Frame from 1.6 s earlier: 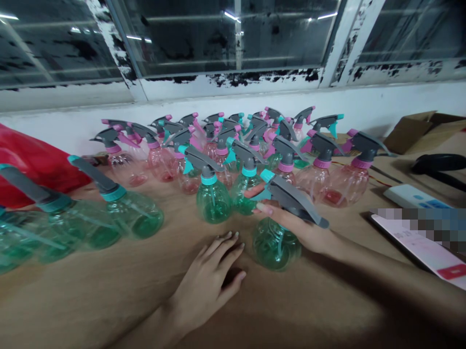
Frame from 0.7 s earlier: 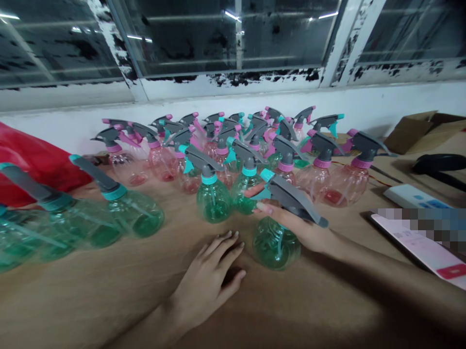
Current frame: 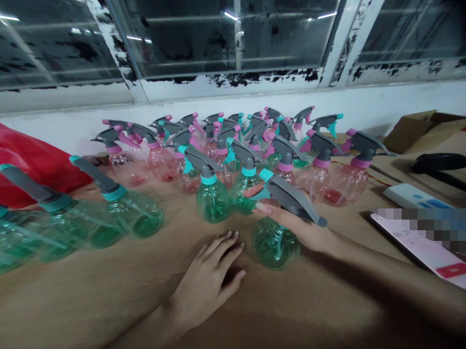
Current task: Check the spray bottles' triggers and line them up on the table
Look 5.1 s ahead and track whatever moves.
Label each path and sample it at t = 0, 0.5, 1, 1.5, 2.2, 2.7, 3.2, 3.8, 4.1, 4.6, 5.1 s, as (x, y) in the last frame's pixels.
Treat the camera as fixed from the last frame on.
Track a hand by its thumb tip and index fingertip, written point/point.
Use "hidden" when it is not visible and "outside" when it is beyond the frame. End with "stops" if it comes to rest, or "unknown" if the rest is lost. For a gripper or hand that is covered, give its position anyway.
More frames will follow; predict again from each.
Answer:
right hand: (259, 210)/(250, 195) (265, 205)/(263, 214) (262, 207)/(254, 197) (262, 209)/(251, 188) (261, 209)/(254, 194) (262, 209)/(254, 194) (264, 204)/(259, 206) (264, 201)/(255, 190) (264, 202)/(253, 183) (264, 203)/(254, 189) (264, 203)/(254, 193)

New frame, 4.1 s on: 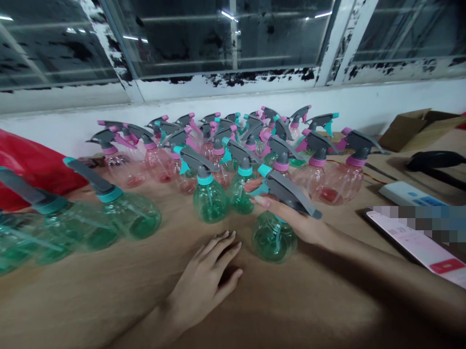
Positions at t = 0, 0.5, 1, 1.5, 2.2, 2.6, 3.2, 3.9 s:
green spray bottle with grey and teal trigger: (277, 223) (277, 223) (276, 223) (276, 223) (276, 224) (276, 227) (277, 233) (276, 232)
right hand: (259, 202)/(249, 183) (260, 202)/(249, 189) (260, 203)/(250, 193) (259, 203)/(248, 187) (259, 203)/(253, 194) unknown

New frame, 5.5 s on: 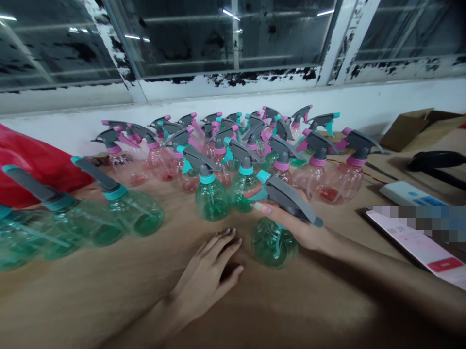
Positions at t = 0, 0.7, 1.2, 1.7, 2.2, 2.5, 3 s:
green spray bottle with grey and teal trigger: (276, 229) (233, 261) (147, 288) (155, 229) (163, 207) (162, 201) (154, 203)
green spray bottle with grey and teal trigger: (210, 189) (210, 189) (210, 189) (210, 189) (207, 191) (211, 192) (210, 200)
left hand: (238, 266)/(242, 243) (240, 287)/(225, 239) (179, 286)/(159, 253) (170, 240)/(153, 220) (175, 218)/(159, 202) (173, 213)/(160, 196) (176, 243)/(161, 217)
right hand: (257, 210)/(254, 199) (206, 242)/(205, 218) (101, 283)/(120, 240) (163, 222)/(169, 197) (177, 175)/(191, 154) (189, 167)/(191, 152) (188, 174)/(187, 158)

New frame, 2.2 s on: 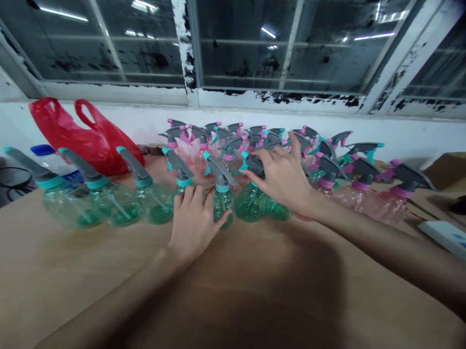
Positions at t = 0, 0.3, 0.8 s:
left hand: (228, 208)/(216, 192) (227, 203)/(216, 187) (239, 228)/(227, 204)

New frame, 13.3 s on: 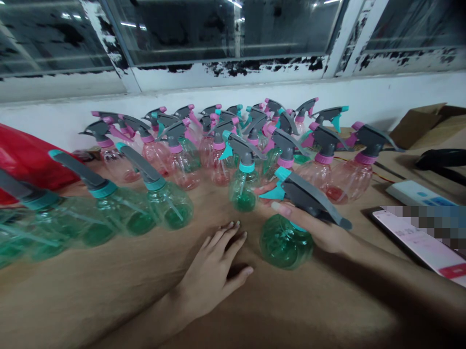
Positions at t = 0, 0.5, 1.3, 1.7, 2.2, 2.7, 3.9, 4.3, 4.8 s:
right hand: (274, 209)/(259, 195) (275, 211)/(262, 204) (272, 212)/(261, 195) (272, 212)/(257, 200) (272, 212)/(259, 197) (272, 211)/(258, 197) (273, 214)/(255, 207) (273, 213)/(253, 206) (274, 213)/(253, 204)

